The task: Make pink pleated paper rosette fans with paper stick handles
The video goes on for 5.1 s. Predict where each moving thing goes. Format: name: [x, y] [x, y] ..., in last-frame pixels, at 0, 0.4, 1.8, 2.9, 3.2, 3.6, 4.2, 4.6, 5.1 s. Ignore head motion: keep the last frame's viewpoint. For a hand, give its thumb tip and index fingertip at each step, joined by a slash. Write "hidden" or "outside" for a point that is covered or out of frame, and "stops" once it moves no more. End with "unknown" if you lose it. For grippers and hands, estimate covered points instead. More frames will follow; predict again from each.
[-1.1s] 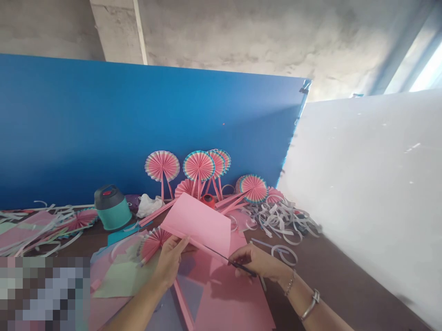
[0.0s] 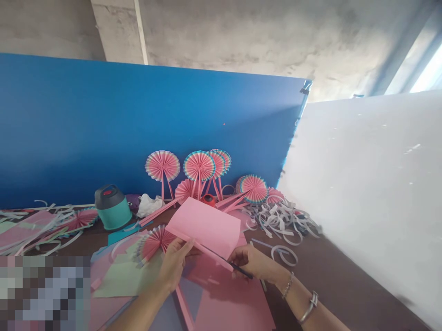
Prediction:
pink paper sheet: [205, 226] [209, 227] [209, 228] [212, 231] [213, 231] [215, 233] [215, 233] [217, 234] [220, 235]
black-handled scissors: [232, 265] [234, 268] [231, 267] [230, 264] [230, 264] [228, 263] [226, 262] [227, 263] [223, 261]
pink folded paper stick: [200, 247] [203, 249] [208, 255] [215, 259] [216, 259] [220, 265] [223, 266] [226, 270] [231, 285]
left hand: [196, 239]/[196, 243] [198, 240]/[199, 243] [204, 246]/[208, 251] [201, 242]/[202, 255] [202, 242]/[202, 255] [206, 246]/[206, 259] [203, 243]/[204, 256] [206, 246]/[207, 257] [210, 251]/[211, 263]
right hand: [232, 280]/[229, 269] [233, 281]/[227, 272] [226, 278]/[222, 275] [224, 273]/[223, 271] [223, 272]/[225, 273] [226, 272]/[225, 274] [225, 270]/[223, 271] [224, 272]/[223, 273] [223, 274]/[220, 270]

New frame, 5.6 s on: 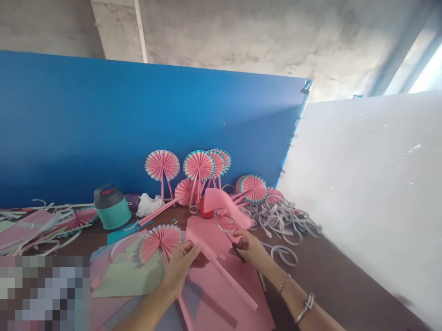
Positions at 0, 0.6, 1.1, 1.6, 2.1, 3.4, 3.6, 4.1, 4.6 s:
black-handled scissors: [235, 246] [241, 239] [246, 242] stops
pink folded paper stick: [221, 269] [211, 258] [199, 250] [196, 248] [195, 245] [200, 244] [200, 242] [175, 227] [199, 242]
left hand: [204, 244]/[204, 255] [197, 239]/[194, 245] [195, 237]/[192, 243] [187, 234]/[187, 235] [178, 229]/[178, 228] [187, 233]/[189, 241] [179, 228]/[179, 233] [154, 222]/[155, 224] [189, 231]/[192, 236]
right hand: [230, 251]/[231, 241] [247, 249]/[245, 243] [201, 253]/[206, 265] [200, 254]/[204, 266] [204, 250]/[207, 263] [204, 252]/[206, 261] [207, 251]/[209, 257] [212, 239]/[213, 244] [201, 246]/[202, 258]

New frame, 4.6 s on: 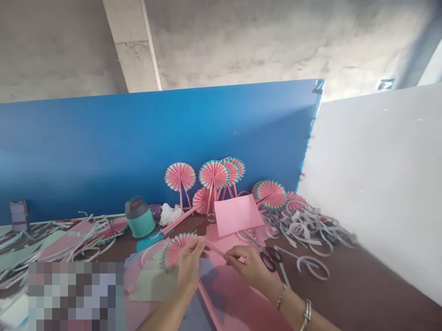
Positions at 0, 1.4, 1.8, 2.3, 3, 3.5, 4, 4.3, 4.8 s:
pink folded paper stick: [220, 252] hidden [258, 267] stops
pink pleated rosette fan with one handle: [182, 249] [187, 236] [216, 242] [216, 247] [214, 246] [216, 251] stops
thin white tape roll: [246, 234] [246, 234] [246, 234] [246, 234] [246, 234] [246, 235] [247, 224] [258, 216] [271, 215]
left hand: [210, 240]/[212, 245] [188, 235]/[185, 241] [215, 244]/[214, 251] [207, 243]/[206, 244] [205, 242]/[207, 243] [216, 259]/[220, 256] stops
right hand: [223, 255]/[224, 268] [246, 250]/[241, 251] [222, 260]/[219, 251] [228, 257]/[229, 259] [231, 260]/[230, 262] [254, 240]/[247, 238] [247, 229]/[248, 232] [261, 220]/[258, 222] [269, 220]/[270, 221]

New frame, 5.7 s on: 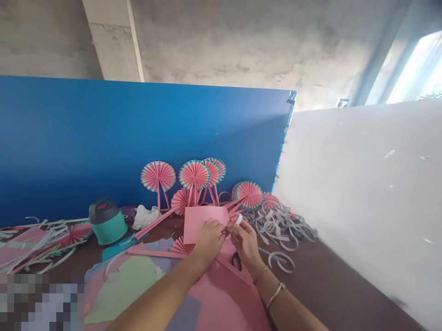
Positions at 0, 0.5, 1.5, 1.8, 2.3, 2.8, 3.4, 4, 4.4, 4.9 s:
pink paper sheet: [204, 221] [207, 222] [229, 216] stops
thin white tape roll: [236, 222] [250, 222] [228, 218] [219, 227] [209, 232] [208, 236] stops
small red thread loop: hidden [201, 226] [223, 223] stops
left hand: [227, 232]/[226, 233] [198, 220]/[196, 224] [217, 219]/[219, 214] [214, 234]/[220, 226] [201, 243]/[205, 242] [200, 244]/[203, 238] [199, 244]/[204, 241] [198, 243]/[203, 242] [198, 244]/[204, 243] [202, 248]/[205, 240]
right hand: [235, 224]/[234, 222] [247, 219]/[247, 219] [226, 229]/[223, 224] [220, 237]/[214, 235] [214, 248]/[207, 246] [215, 249]/[205, 245] [213, 251]/[202, 247] [211, 253]/[201, 249] [211, 255]/[200, 250] [211, 248]/[209, 252]

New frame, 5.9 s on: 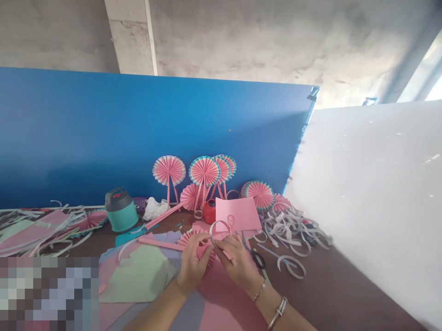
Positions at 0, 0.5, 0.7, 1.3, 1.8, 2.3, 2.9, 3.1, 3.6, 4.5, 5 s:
thin white tape roll: [220, 232] [220, 232] [220, 232] [219, 232] [219, 230] [222, 225] [281, 210] hidden hidden hidden hidden
white tape roll: hidden hidden hidden hidden hidden hidden hidden hidden hidden [281, 201] [272, 194]
right hand: [216, 248]/[212, 248] [216, 249]/[211, 246] [216, 249]/[211, 247] [216, 250]/[211, 247] [219, 245]/[212, 245] [225, 235]/[222, 241] [282, 211]/[278, 215] [285, 224]/[281, 227] [278, 231]/[275, 232] [284, 206]/[284, 207] [278, 199]/[281, 200]

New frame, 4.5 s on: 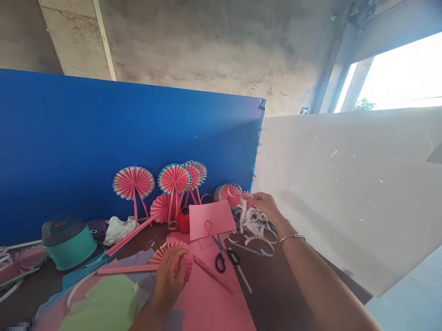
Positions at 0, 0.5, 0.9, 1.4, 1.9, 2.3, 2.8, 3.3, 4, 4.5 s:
pink pleated rosette fan with one handle: [172, 260] [172, 259] [173, 259] [172, 263] [172, 264] [172, 264] [172, 264] [172, 264] [176, 254] [175, 237]
white tape roll: [248, 197] [239, 192] [236, 197] [201, 220] [194, 238] [197, 241] [203, 238] [207, 242] [211, 240] [217, 234]
left hand: [182, 256]/[189, 254] [182, 255]/[189, 254] [181, 256]/[189, 254] [181, 248]/[182, 238] [184, 248]/[186, 241] [180, 248]/[182, 250] [180, 246]/[182, 248] [160, 229]/[163, 222] [167, 257]/[171, 259] [163, 244]/[166, 244]
right hand: [251, 202]/[250, 202] [244, 196]/[247, 197] [235, 202]/[239, 203] [207, 232]/[207, 234] [198, 252]/[196, 258] [196, 259]/[197, 262] [201, 246]/[196, 249] [206, 239]/[203, 243] [208, 238]/[204, 242] [213, 234]/[211, 235]

